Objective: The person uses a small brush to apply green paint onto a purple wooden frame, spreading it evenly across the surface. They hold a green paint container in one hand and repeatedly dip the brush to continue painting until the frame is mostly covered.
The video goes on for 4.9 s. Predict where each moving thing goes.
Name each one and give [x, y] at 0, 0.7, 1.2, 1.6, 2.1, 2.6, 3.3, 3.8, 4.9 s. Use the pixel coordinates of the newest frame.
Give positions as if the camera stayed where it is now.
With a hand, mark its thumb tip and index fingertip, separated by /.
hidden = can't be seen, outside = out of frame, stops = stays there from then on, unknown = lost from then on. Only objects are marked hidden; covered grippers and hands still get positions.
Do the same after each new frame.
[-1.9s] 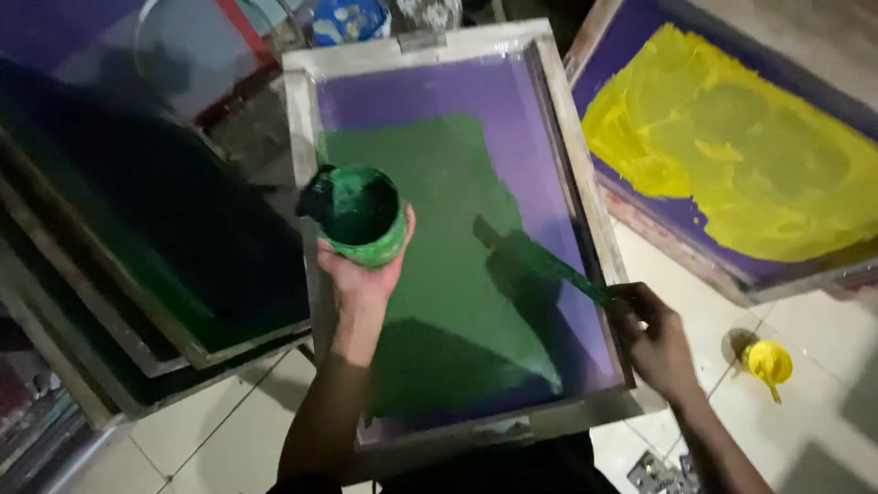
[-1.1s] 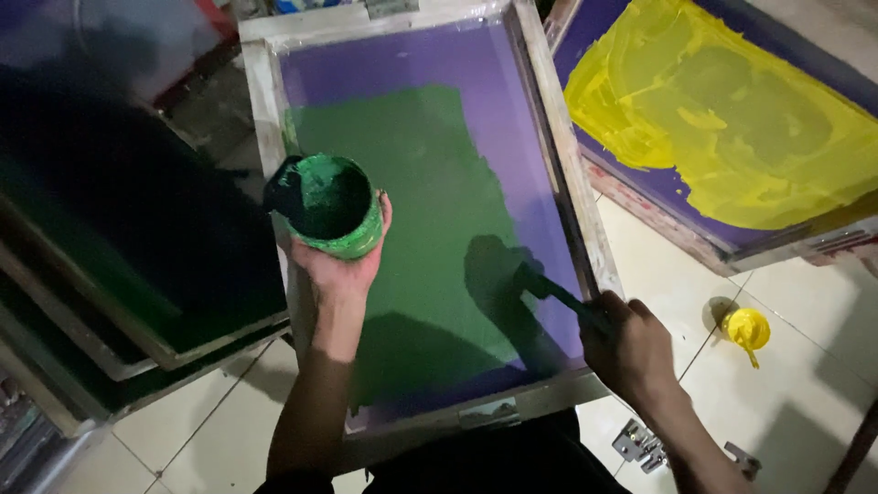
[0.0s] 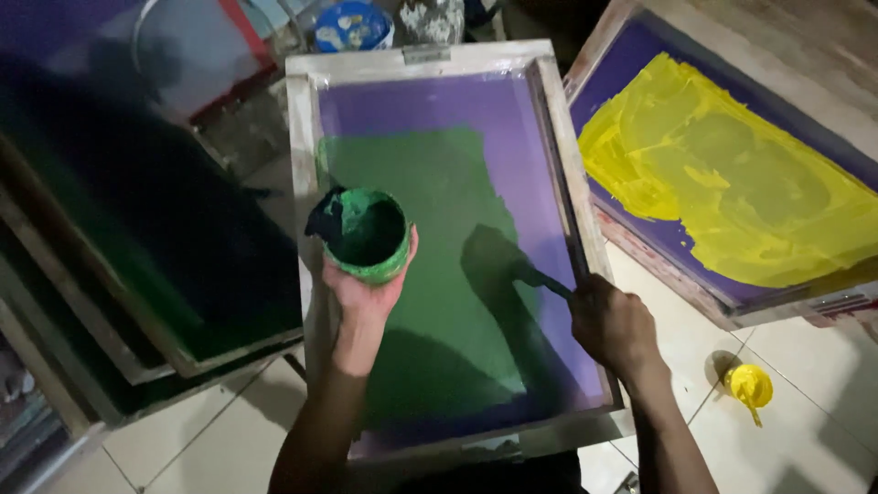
green paint cup: [366, 235] [346, 235] [360, 239] [357, 235] [353, 235] [340, 234] [327, 236] [303, 238] [295, 240]
green-coated paint spatula: [551, 284] [536, 270] [521, 205] [523, 204] [505, 209] [488, 208] [506, 160] [444, 168] [437, 204]
left hand: [324, 235]/[357, 221] [304, 236]/[342, 219] [316, 240]/[352, 222] [315, 243]/[351, 220] [304, 238]/[345, 219] [296, 239]/[336, 216] [283, 241]/[329, 221] [261, 254]/[310, 223] [244, 276]/[294, 230]
right hand: [573, 307]/[579, 290] [552, 282]/[557, 276] [543, 216]/[543, 212] [545, 253]/[554, 226] [525, 251]/[533, 226] [520, 239]/[527, 230] [534, 204]/[539, 177] [481, 213]/[485, 167] [490, 245]/[485, 213]

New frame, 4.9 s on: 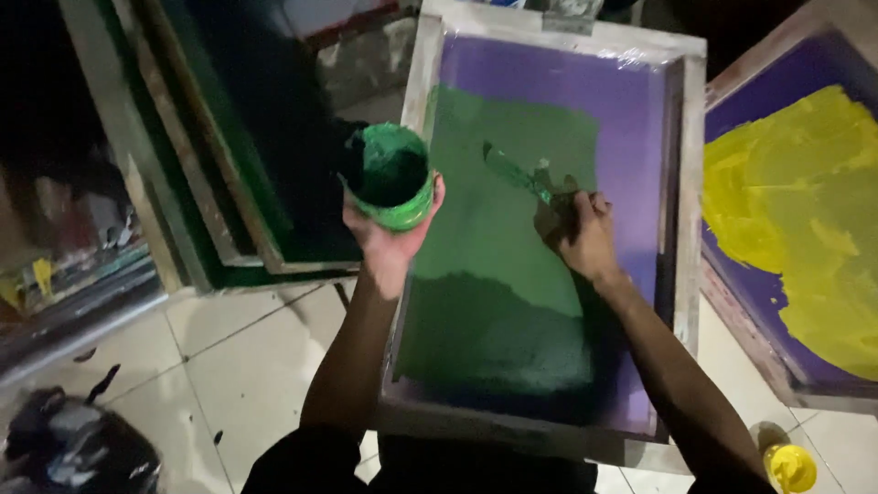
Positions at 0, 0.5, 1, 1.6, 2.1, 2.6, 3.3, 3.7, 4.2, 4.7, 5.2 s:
green paint cup: [391, 176] [395, 175] [426, 153] [443, 143] [438, 150] [441, 150] [434, 164] [439, 166] [437, 167] [433, 165] [444, 162]
green-coated paint spatula: [525, 181] [486, 235] [470, 297] [473, 316] [469, 311] [470, 349] [637, 420] [606, 415] [548, 404] [608, 407] [525, 386]
left hand: [338, 196]/[391, 166] [351, 174]/[396, 163] [374, 160]/[410, 141] [400, 158]/[423, 134] [398, 161]/[427, 138] [399, 159]/[433, 136] [398, 162]/[438, 140] [399, 164]/[442, 143] [400, 165]/[437, 147] [397, 164]/[437, 144] [402, 166]/[448, 145]
right hand: [567, 238]/[573, 204] [523, 265]/[528, 257] [522, 299]/[535, 311] [518, 333]/[525, 341] [515, 340]/[515, 339] [526, 361]/[522, 364] [707, 445]/[676, 438] [674, 454]/[643, 425] [595, 445]/[574, 406] [673, 449]/[643, 417] [575, 421]/[551, 390]

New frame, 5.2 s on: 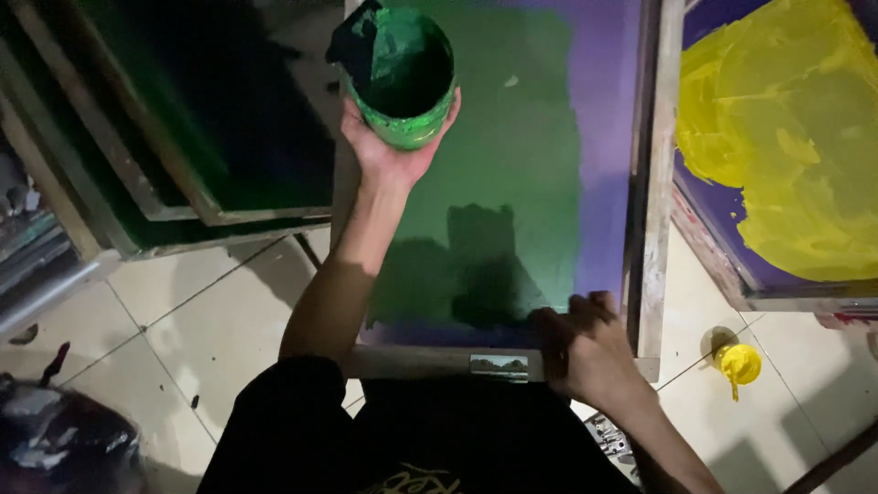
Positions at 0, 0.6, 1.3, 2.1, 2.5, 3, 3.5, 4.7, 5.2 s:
green paint cup: [402, 77] [418, 80] [419, 79] [406, 89] [411, 87] [407, 87] [401, 86] [391, 82] [395, 77]
green-coated paint spatula: [505, 316] [600, 319] [482, 311] [520, 339] [484, 332] [434, 337] [494, 315] [469, 262] [445, 268]
left hand: [352, 83]/[405, 56] [374, 89]/[419, 63] [374, 92]/[422, 63] [363, 90]/[393, 67] [363, 91]/[394, 69] [363, 92]/[391, 74] [357, 88]/[386, 67] [346, 88]/[387, 61] [350, 83]/[394, 57]
right hand: [555, 343]/[531, 317] [662, 342]/[629, 321] [529, 331]/[505, 306] [579, 358]/[547, 337] [527, 360]/[503, 332] [490, 351]/[489, 354] [551, 328]/[520, 320] [530, 286]/[528, 293] [486, 285]/[504, 291]

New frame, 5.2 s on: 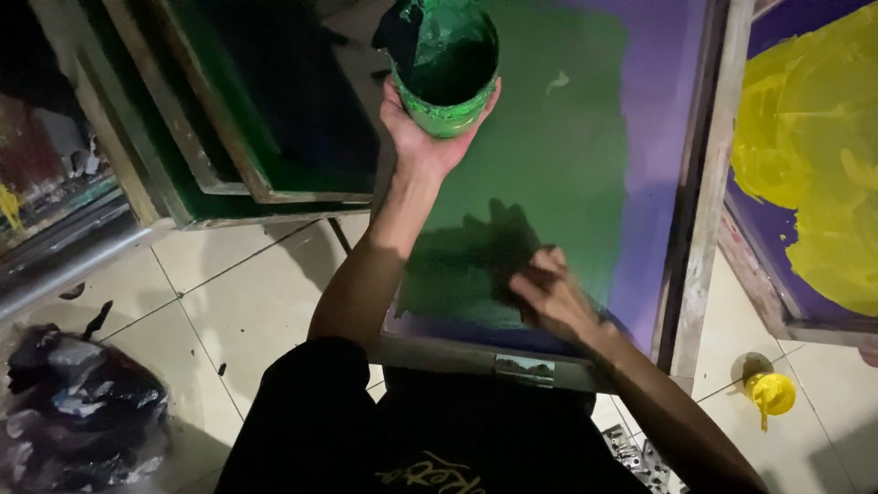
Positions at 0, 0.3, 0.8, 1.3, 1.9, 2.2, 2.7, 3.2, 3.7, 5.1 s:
green paint cup: [444, 67] [443, 68] [439, 67] [473, 88] [529, 112] [535, 112] [505, 98] [474, 91] [473, 91] [522, 124]
green-coated paint spatula: [473, 263] [481, 215] [450, 295] [689, 156] [656, 187] [717, 149] [672, 230] [624, 265] [624, 271] [591, 156]
left hand: [400, 70]/[446, 47] [396, 74]/[442, 49] [393, 65]/[438, 42] [424, 91]/[482, 69] [473, 97]/[515, 86] [478, 99]/[525, 89] [449, 89]/[486, 80] [430, 77]/[466, 70] [427, 74]/[465, 72] [462, 107]/[499, 100]
right hand: [514, 284]/[531, 292] [537, 265]/[537, 242] [494, 313]/[477, 301] [726, 237]/[731, 226] [741, 258]/[701, 231] [764, 245]/[762, 209] [721, 286]/[718, 266] [643, 295]/[652, 285] [651, 308]/[654, 293] [644, 219]/[654, 212]

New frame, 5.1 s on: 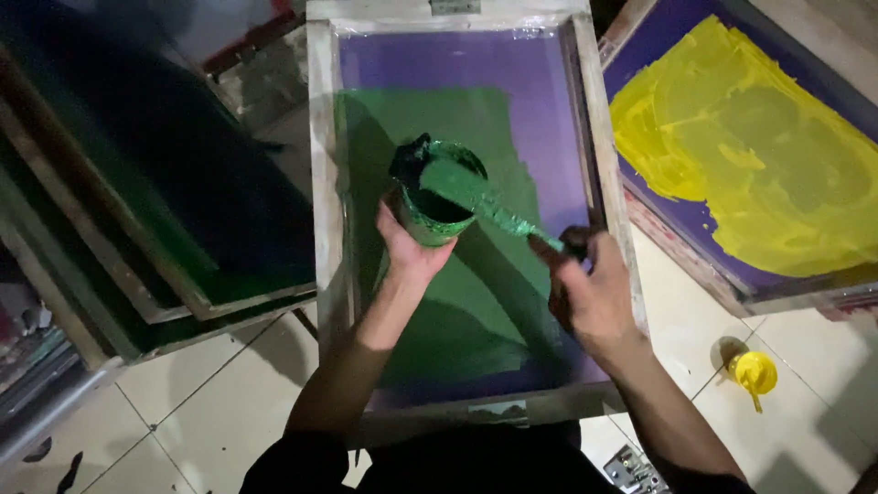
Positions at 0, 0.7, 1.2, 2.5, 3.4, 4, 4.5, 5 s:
green paint cup: [439, 192] [437, 200] [421, 192] [425, 192] [402, 184] [417, 191] [430, 188] [459, 191]
green-coated paint spatula: [494, 210] [569, 209] [569, 238] [499, 219] [477, 232] [495, 211] [578, 227] [508, 214]
left hand: [382, 190]/[414, 177] [385, 195]/[416, 177] [378, 191]/[403, 182] [385, 186]/[403, 176] [364, 187]/[390, 167] [370, 190]/[396, 176] [386, 186]/[408, 174] [409, 184]/[441, 172]
right hand: [549, 254]/[562, 243] [626, 257]/[622, 252] [623, 274]/[612, 261] [560, 258]/[547, 256] [556, 298]/[530, 272] [556, 256]/[553, 243] [638, 280]/[621, 271] [559, 292]/[554, 296]

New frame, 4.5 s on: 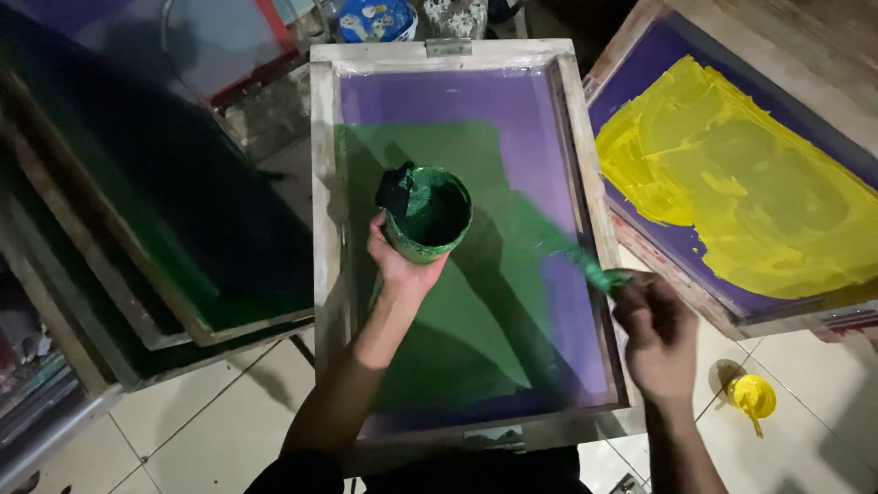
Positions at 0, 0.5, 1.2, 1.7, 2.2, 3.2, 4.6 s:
green paint cup: [427, 214] [455, 216] [441, 215] [371, 199] [368, 208] stops
green-coated paint spatula: [569, 250] [501, 238] [513, 244] [568, 284] [533, 244] [516, 256] [483, 244]
left hand: [385, 212]/[406, 200] [407, 211]/[437, 199] [394, 209]/[417, 201] [327, 202]/[358, 181] [323, 212]/[354, 191] [333, 207]/[362, 190] [327, 216]/[352, 198]
right hand: [628, 301]/[612, 292] [552, 313]/[547, 317] [572, 290]/[560, 280] [586, 324]/[598, 302] [551, 263]/[554, 247] [531, 282]/[543, 282] [498, 270]/[514, 267]

